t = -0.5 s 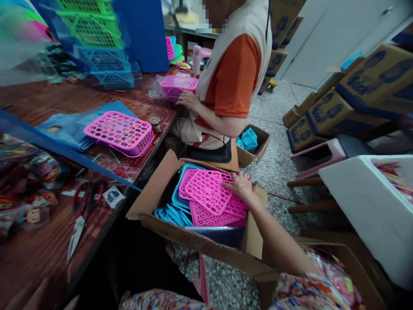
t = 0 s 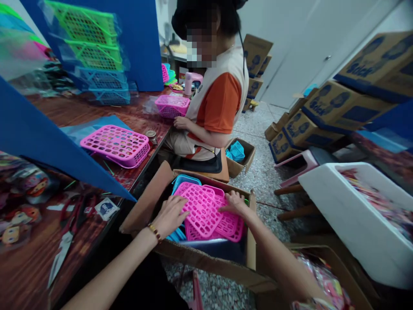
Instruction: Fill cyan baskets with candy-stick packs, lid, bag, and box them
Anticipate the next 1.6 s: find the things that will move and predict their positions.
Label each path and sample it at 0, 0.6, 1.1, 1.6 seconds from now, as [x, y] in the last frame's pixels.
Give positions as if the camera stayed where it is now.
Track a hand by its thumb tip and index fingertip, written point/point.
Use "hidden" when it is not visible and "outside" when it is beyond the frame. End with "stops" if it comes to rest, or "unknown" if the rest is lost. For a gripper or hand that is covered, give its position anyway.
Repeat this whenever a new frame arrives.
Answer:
stack of pink perforated lids: [201, 209] [201, 220] [200, 213] [196, 201]
left hand: [187, 211]/[189, 200] [187, 225]/[188, 205] [196, 222]/[204, 191] [197, 199]/[205, 181]
right hand: [220, 211]/[226, 199] [214, 217]/[221, 205] [217, 216]/[214, 199] [219, 212]/[211, 191]

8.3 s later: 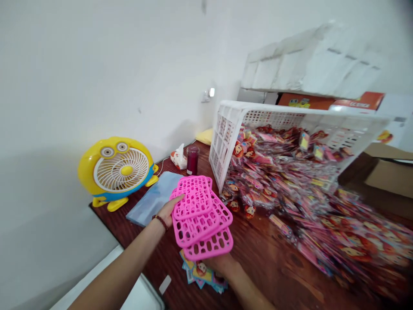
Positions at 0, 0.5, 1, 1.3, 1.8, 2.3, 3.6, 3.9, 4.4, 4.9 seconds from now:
stack of pink perforated lids: [200, 217] [204, 203] stops
stack of bluish plastic bags: [154, 198] [154, 198] [160, 196] [162, 197] [164, 200] [163, 200] [150, 233] [146, 234] [161, 232] [156, 254]
left hand: [187, 196]/[190, 197] [190, 181]/[190, 184] [147, 206]/[137, 203] [148, 206]/[140, 202] [152, 213]/[153, 202] [178, 226]/[177, 211] [153, 213]/[155, 218] [143, 233]/[140, 228] [150, 272]/[157, 252] [150, 248]/[159, 213]

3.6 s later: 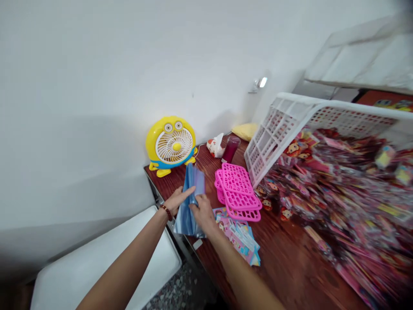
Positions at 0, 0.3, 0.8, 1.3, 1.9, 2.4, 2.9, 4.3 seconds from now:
stack of bluish plastic bags: [191, 201] [191, 201] [212, 202] [214, 215] [217, 218] [222, 225] [204, 199] [185, 195]
left hand: [196, 187]/[194, 192] [188, 199]/[186, 195] [195, 229]/[202, 216] [217, 207]/[212, 186] [219, 201]/[221, 186] [220, 205]/[221, 189] [184, 171]/[186, 171] [196, 211]/[196, 194]
right hand: [192, 205]/[191, 203] [186, 215]/[189, 208] [211, 204]/[213, 185] [211, 212]/[207, 200] [225, 208]/[216, 196] [225, 206]/[221, 210] [222, 184]/[216, 190] [214, 177]/[210, 173]

